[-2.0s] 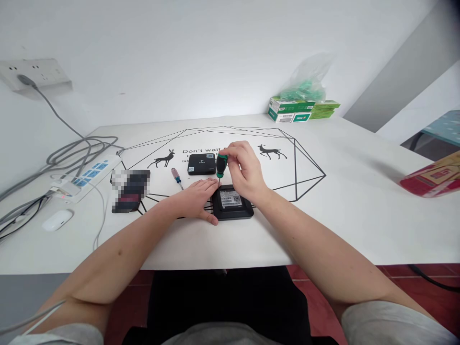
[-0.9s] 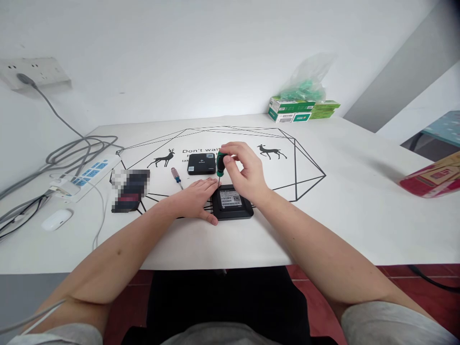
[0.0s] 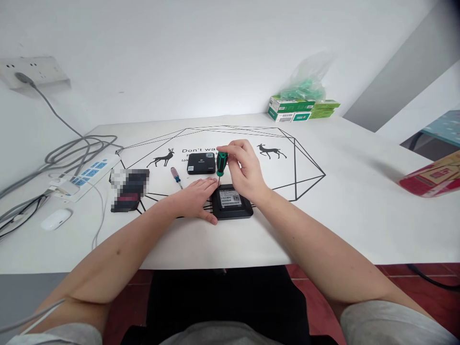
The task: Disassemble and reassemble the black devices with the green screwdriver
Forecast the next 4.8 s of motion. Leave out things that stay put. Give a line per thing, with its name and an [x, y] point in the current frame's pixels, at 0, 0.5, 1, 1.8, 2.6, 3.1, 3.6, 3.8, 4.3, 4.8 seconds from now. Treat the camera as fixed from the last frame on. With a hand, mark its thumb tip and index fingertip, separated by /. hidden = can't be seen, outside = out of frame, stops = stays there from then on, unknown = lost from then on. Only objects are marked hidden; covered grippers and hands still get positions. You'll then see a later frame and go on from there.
right hand: [232, 157]/[216, 151] [219, 162]/[219, 149] [220, 162]/[220, 149] [219, 163]/[221, 146] [223, 164]/[217, 147] [230, 160]/[214, 150] [218, 164]/[216, 148] stops

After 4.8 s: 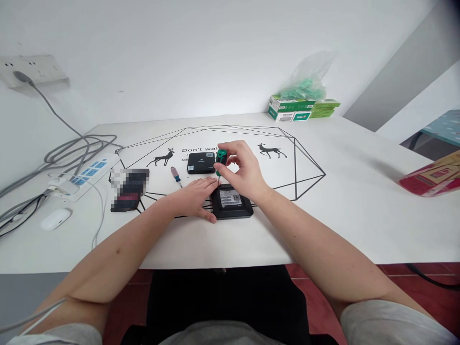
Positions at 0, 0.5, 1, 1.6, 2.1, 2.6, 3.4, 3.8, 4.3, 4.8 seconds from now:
green and black screwdriver: [221, 163] [222, 162] [222, 163] [221, 164] [219, 163] [223, 161] [228, 155] [227, 156] [225, 167] [220, 171]
right hand: [218, 164]/[215, 149] [219, 163]/[221, 145] [223, 164]/[215, 146] [228, 160]/[211, 149] [216, 165]/[215, 152] [220, 161]/[221, 146] [225, 154]/[234, 140] [224, 156]/[232, 142] [221, 165]/[224, 151] [215, 171]/[218, 157]

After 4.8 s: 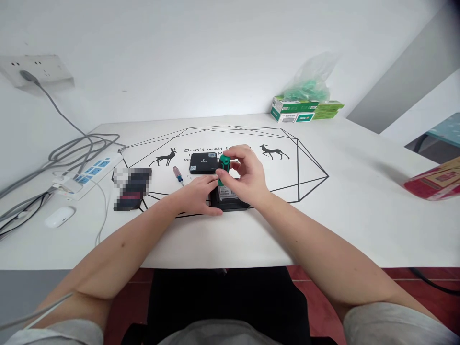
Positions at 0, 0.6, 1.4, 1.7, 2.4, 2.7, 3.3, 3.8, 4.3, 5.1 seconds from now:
right hand: [219, 171]/[222, 158] [213, 175]/[218, 166] [221, 171]/[219, 170] [217, 175]/[218, 164] [211, 178]/[220, 165] [220, 175]/[215, 160] [213, 175]/[216, 162] [216, 171]/[222, 155] [216, 172]/[221, 156] [220, 173]/[213, 167]

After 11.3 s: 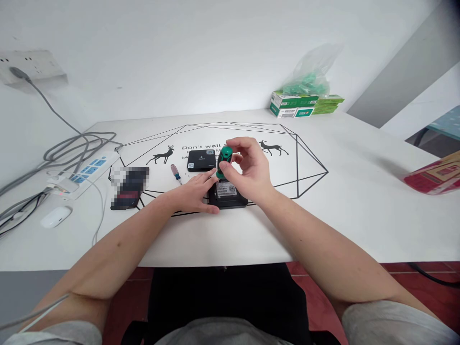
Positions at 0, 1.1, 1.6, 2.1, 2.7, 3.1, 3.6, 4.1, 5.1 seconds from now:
green and black screwdriver: [224, 163] [255, 153] [258, 152] [262, 164] stops
small pink and blue screwdriver: [177, 174] hidden [177, 176] [178, 162] [185, 159] [189, 160] [189, 157] [184, 167] [170, 163]
black device cover with label: [227, 192] [227, 192] [227, 192] [225, 191] [219, 187] stops
left hand: [221, 212]/[224, 180] [188, 167]/[186, 174] [178, 167]/[171, 164] [167, 147]/[171, 145] [182, 146]/[178, 145] [188, 147]/[184, 142] [193, 155]/[184, 140] [184, 160]/[175, 154] [177, 164]/[172, 154]
right hand: [220, 162]/[225, 145] [258, 143]/[264, 139] [253, 159]/[255, 153] [226, 211]/[210, 179] [219, 205]/[206, 173] [219, 206]/[206, 173] [218, 205]/[206, 174] [219, 206]/[205, 174] [214, 206]/[203, 174]

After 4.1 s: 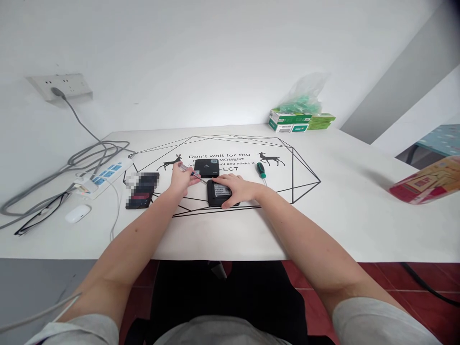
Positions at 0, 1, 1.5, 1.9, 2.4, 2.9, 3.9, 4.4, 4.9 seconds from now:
small pink and blue screwdriver: [191, 173] [179, 169] [180, 173] [180, 177] stops
black device cover with label: [224, 193] [222, 192] [223, 192] [221, 189] [225, 196] [225, 219] [222, 222] stops
black device case shell: hidden hidden hidden hidden [212, 195] [223, 192] stops
left hand: [192, 167]/[184, 162] [185, 171]/[181, 162] [207, 189]/[208, 173] [214, 207]/[214, 171] [212, 208]/[215, 183] [212, 203]/[213, 180] [213, 201]/[214, 183] [212, 202]/[210, 189] [209, 181]/[213, 181]
right hand: [222, 210]/[210, 180] [218, 209]/[208, 180] [216, 206]/[207, 185] [216, 198]/[211, 178] [227, 188]/[218, 180] [247, 241]/[231, 212] [215, 190]/[213, 190] [213, 193]/[210, 191] [212, 184]/[211, 184]

